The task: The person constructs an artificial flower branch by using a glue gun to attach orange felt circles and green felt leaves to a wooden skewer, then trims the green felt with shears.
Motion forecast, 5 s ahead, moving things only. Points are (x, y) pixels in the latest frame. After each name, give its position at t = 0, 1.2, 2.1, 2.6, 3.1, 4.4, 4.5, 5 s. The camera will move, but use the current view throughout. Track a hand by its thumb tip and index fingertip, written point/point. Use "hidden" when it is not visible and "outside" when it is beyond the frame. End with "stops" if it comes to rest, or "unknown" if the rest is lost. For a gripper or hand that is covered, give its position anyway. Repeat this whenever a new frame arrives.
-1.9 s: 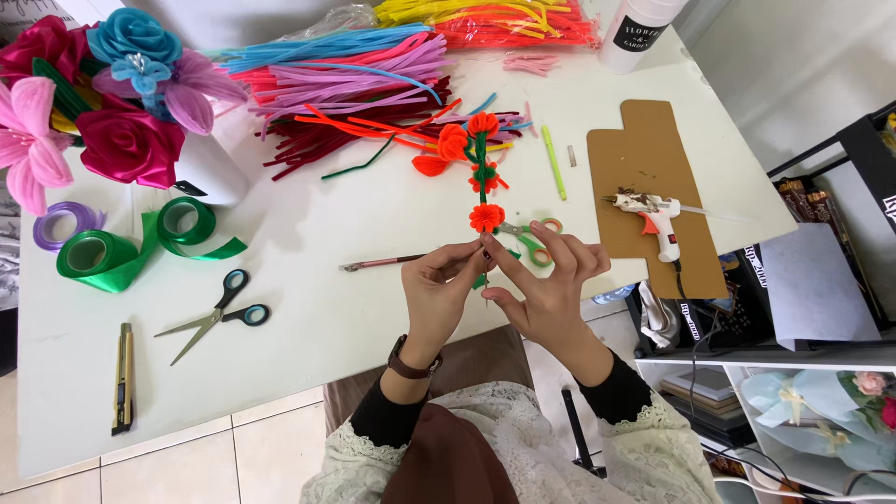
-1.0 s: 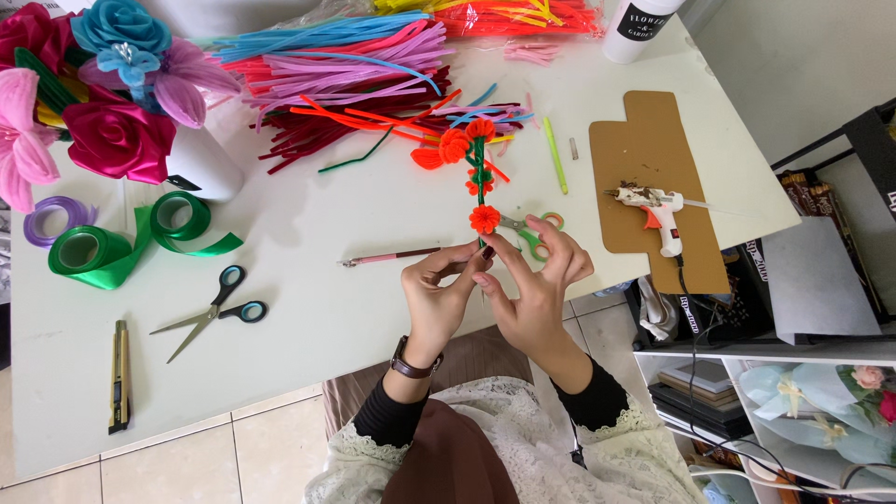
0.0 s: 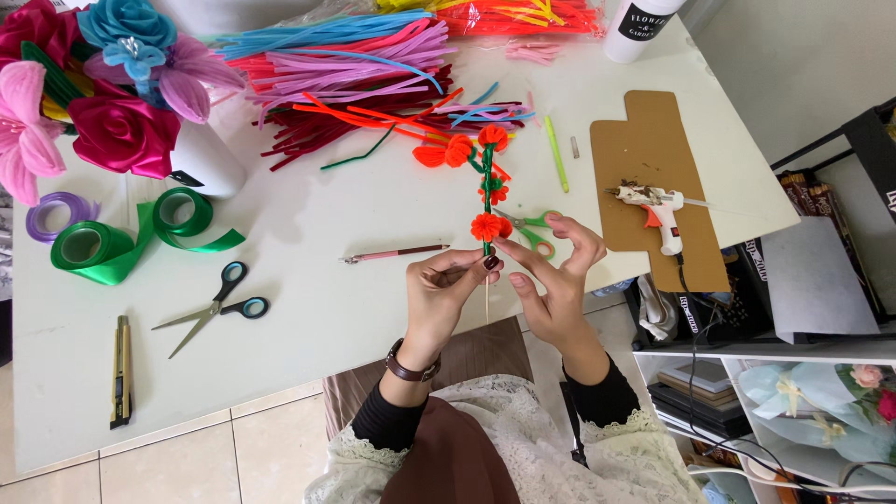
orange flower branch on a skewer: (489, 200) (484, 207) (479, 215) (487, 213) (483, 213) (447, 215) (448, 215) (464, 210)
left hand: (495, 263)/(492, 253) (491, 269)/(490, 261) (484, 267)/(484, 261) (489, 269)/(486, 261) (483, 264)/(484, 258) (467, 252)/(472, 254) (468, 254)/(471, 251) (472, 257)/(478, 255)
right hand: (513, 271)/(498, 241) (507, 275)/(491, 246) (563, 256)/(564, 269) (493, 256)/(493, 252) (500, 250)/(499, 253) (469, 281)/(468, 279) (470, 279)/(468, 279) (474, 280)/(469, 287)

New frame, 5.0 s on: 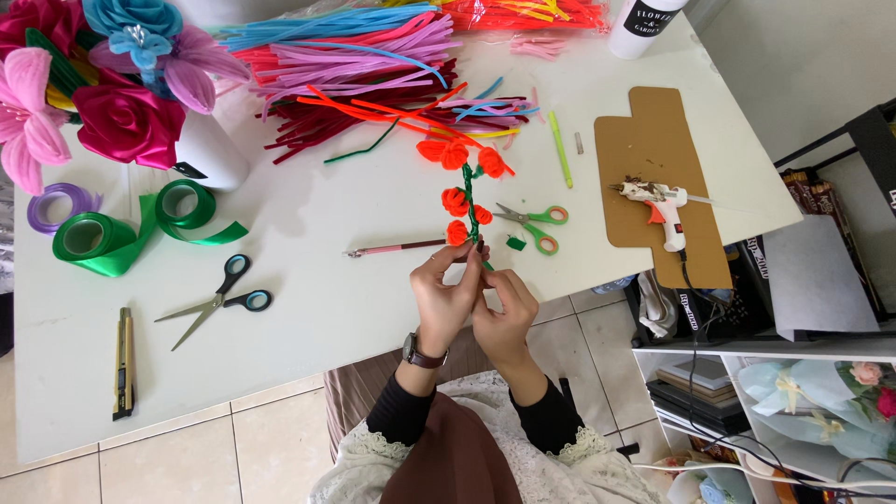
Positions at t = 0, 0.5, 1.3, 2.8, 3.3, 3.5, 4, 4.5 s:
orange flower branch on a skewer: (469, 203) (473, 204) (455, 205) (508, 222) (500, 215) (496, 213) (486, 209) (489, 210)
white hot glue gun: (661, 203) (661, 203) (661, 203) (664, 200) (726, 191) (685, 230) (569, 282) (563, 281)
left hand: (477, 251)/(483, 248) (475, 253)/(478, 247) (458, 257)/(462, 249) (496, 287)/(505, 280) (490, 282)/(496, 271) (491, 277)/(499, 270) stops
right hand: (479, 273)/(474, 280) (473, 275)/(470, 285) (530, 237)/(526, 233) (670, 223)/(684, 221) (712, 229)/(690, 214) (652, 265)/(657, 239) (571, 301)/(557, 303) (564, 302)/(558, 303)

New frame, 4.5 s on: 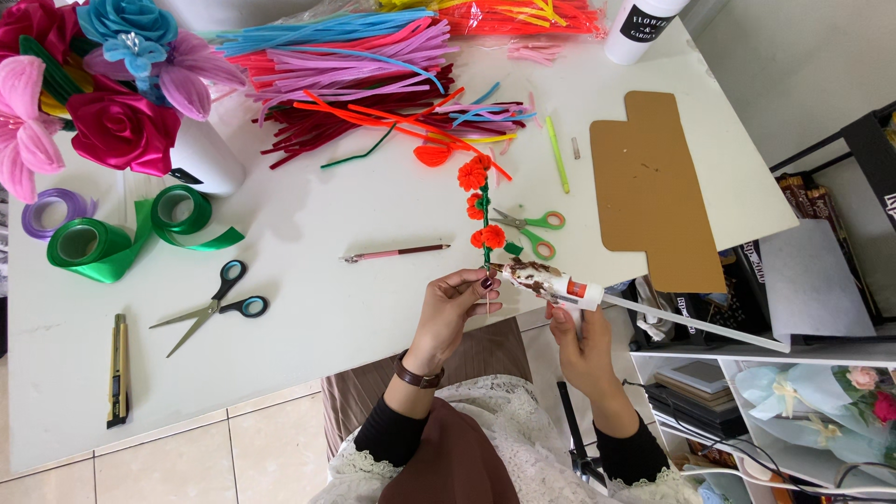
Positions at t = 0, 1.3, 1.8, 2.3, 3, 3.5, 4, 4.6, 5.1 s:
orange flower branch on a skewer: (484, 217) (459, 193) (450, 192) (443, 196) (455, 216) (463, 229) (453, 239) (447, 248) (446, 247)
white hot glue gun: (557, 290) (673, 218) (650, 207) stops
small green leaf piece: (512, 248) (512, 248) (512, 248) (506, 250) (500, 269) stops
left hand: (489, 279)/(492, 274) (474, 250)/(472, 242) (470, 246)/(466, 241) (463, 250)/(459, 246) (480, 259)/(478, 260) (481, 260)/(477, 263) (480, 262)/(481, 264) stops
right hand: (559, 310)/(553, 310) (675, 230)/(667, 243) (645, 219)/(636, 237) (512, 250)/(513, 253) (460, 298)/(469, 264) (458, 299)/(474, 263) (455, 303)/(472, 266) stops

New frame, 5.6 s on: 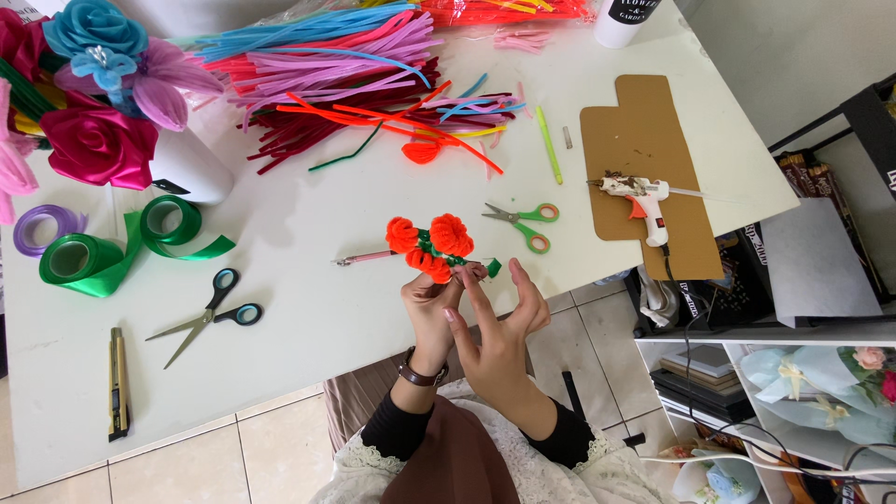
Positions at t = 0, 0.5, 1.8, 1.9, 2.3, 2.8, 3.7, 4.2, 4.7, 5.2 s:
orange flower branch on a skewer: (433, 249) (432, 248) (426, 245) (426, 246) (425, 245) (422, 245) (427, 242) (432, 216) (450, 211) (469, 212)
left hand: (478, 261)/(479, 269) (478, 259)/(478, 269) (471, 260)/(470, 272) (469, 261)/(469, 272) (468, 264)/(468, 269) (465, 266)/(465, 271) (468, 263)/(468, 267) (463, 265)/(459, 263) (472, 272)/(470, 268) (483, 275)/(481, 270)
right hand: (446, 309)/(459, 275) (446, 309)/(459, 274) (440, 308)/(454, 272) (439, 307)/(453, 272) (439, 308)/(452, 273) (440, 307)/(451, 274) (440, 305)/(454, 271) (475, 294)/(480, 256) (552, 234)/(565, 235) (630, 205)/(624, 219)

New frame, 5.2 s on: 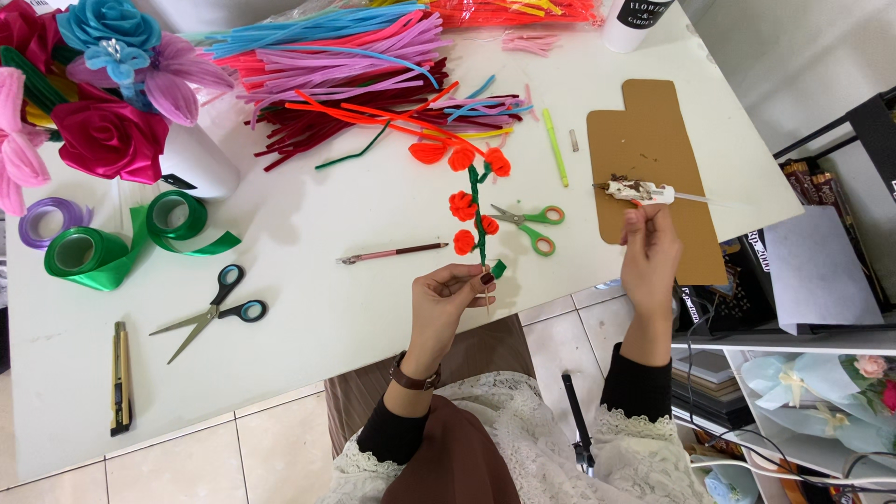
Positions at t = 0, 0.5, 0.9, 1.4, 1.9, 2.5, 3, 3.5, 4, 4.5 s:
orange flower branch on a skewer: (476, 213) (487, 215) (471, 210) (390, 205) (421, 213) (447, 221) (472, 228) (470, 226) (446, 252) (424, 284)
left hand: (489, 276)/(486, 271) (498, 279)/(493, 274) (482, 274)/(474, 267) (399, 274)/(399, 266) (428, 279)/(424, 273) (449, 290)/(452, 283) (462, 297)/(467, 289) (479, 291)/(477, 283) (473, 292)/(469, 287) (471, 293)/(464, 286)
right hand: (636, 209)/(629, 223) (641, 203)/(639, 209) (610, 213)/(628, 188) (649, 208)/(650, 191) (508, 339)/(499, 359) (550, 246)/(562, 219) (550, 250)/(554, 231) (503, 279)/(497, 269) (473, 311)/(466, 292) (467, 316)/(456, 300)

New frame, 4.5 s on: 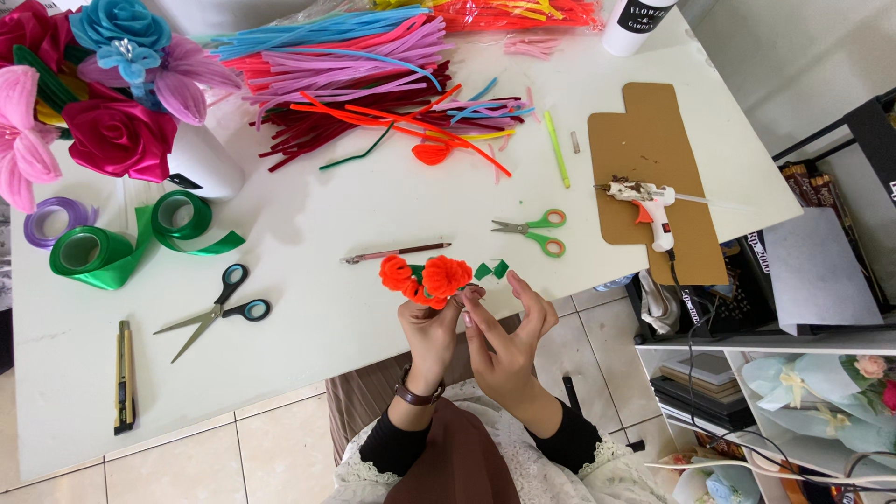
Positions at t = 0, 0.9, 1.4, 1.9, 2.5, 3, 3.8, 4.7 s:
orange flower branch on a skewer: (430, 280) (438, 299) (459, 321) (425, 292) (439, 231) (469, 232) (471, 229) (462, 227)
left hand: (476, 289)/(470, 282) (464, 293)/(462, 324) (466, 303)/(466, 313) (489, 302)/(481, 303) (473, 295)/(472, 293) (485, 294)/(480, 292) (493, 296)/(488, 292) (485, 293)/(481, 290)
right hand: (473, 311)/(463, 296) (469, 318)/(467, 311) (470, 329)/(472, 307) (488, 316)/(509, 271) (632, 231)/(691, 207) (481, 305)/(559, 262) (518, 268)/(521, 252) (543, 273)/(543, 281)

